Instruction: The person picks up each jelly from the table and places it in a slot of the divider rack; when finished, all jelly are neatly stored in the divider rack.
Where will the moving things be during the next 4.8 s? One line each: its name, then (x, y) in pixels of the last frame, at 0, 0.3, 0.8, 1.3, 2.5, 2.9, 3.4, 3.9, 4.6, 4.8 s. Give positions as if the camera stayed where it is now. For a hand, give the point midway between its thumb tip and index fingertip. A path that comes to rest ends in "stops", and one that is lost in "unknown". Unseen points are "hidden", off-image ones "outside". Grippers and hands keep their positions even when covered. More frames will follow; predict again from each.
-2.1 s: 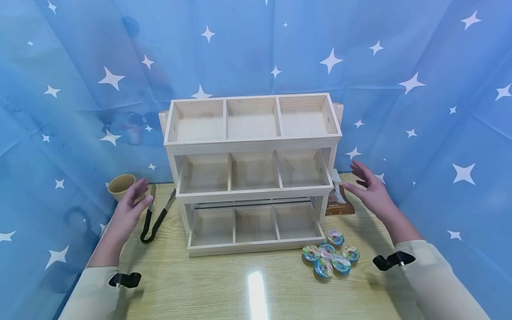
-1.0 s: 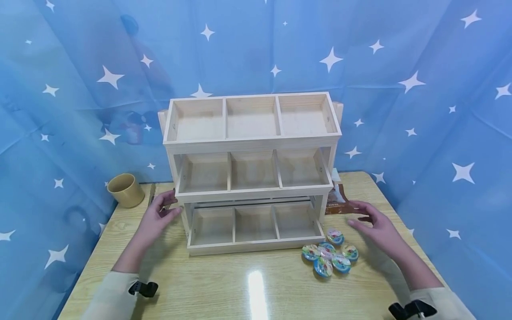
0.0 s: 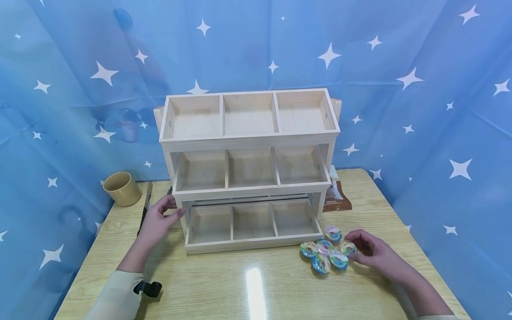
small colorful jelly cup: (348, 250) (348, 249) (352, 246) (350, 232) (282, 223) (263, 221) (239, 220) (215, 223) (200, 229) (199, 230)
right hand: (354, 248) (353, 248) (356, 245) (352, 231) (287, 223) (267, 224) (243, 222) (219, 226) (203, 231) (203, 233)

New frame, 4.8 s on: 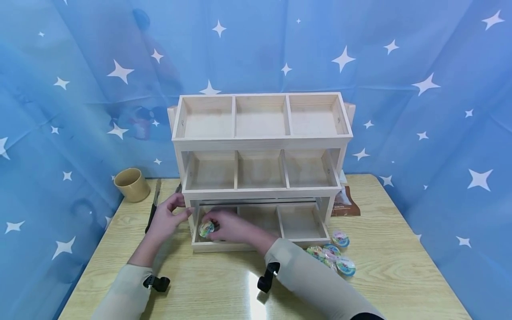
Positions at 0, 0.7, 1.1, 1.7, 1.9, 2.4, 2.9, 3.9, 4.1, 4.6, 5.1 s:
right hand: (210, 232) (212, 232) (212, 229) (231, 231) (244, 233) (277, 239) (318, 234) (348, 237) stops

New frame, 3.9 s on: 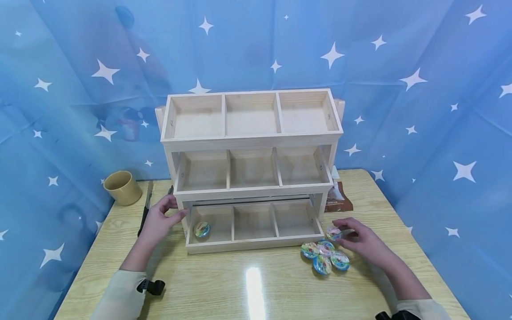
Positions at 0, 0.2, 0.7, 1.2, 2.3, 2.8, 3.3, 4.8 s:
small colorful jelly cup: (334, 234) (334, 234) (336, 232) (339, 227) (276, 225) (251, 225) (229, 224) (217, 229)
right hand: (341, 232) (339, 233) (340, 233) (341, 230) (281, 229) (255, 229) (234, 227) (220, 231)

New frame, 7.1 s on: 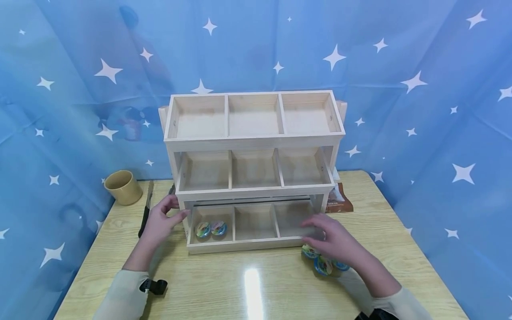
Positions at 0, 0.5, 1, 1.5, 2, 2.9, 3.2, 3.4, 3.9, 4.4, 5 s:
small colorful jelly cup: (341, 265) (341, 265) (341, 265) (341, 260) (347, 253) (343, 235) (327, 233) (313, 232) (281, 227) (264, 226) (249, 225)
right hand: (307, 235) (332, 243) (341, 253) (342, 261) (348, 254) (345, 238) (330, 235) (315, 235) (284, 231) (265, 230) (252, 229)

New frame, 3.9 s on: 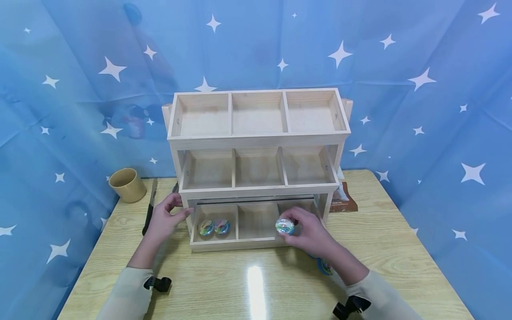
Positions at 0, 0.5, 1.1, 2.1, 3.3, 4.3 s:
small colorful jelly cup: (285, 227) (267, 225) (253, 224) (248, 226) stops
right hand: (287, 230) (268, 229) (255, 228) (250, 227) (279, 224) (332, 239)

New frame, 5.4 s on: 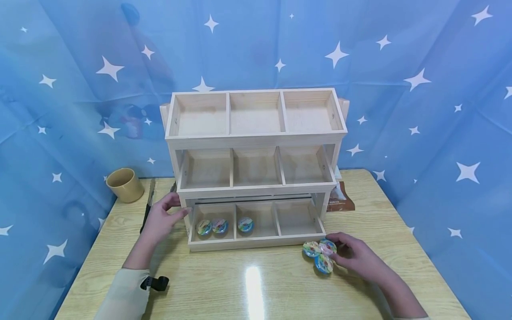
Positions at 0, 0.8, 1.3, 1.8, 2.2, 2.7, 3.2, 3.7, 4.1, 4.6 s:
small colorful jelly cup: (327, 247) (329, 249) (337, 241) (329, 229) (306, 222) (278, 219) (264, 221) stops
right hand: (333, 247) (334, 250) (343, 242) (334, 231) (313, 225) (284, 221) (271, 223) stops

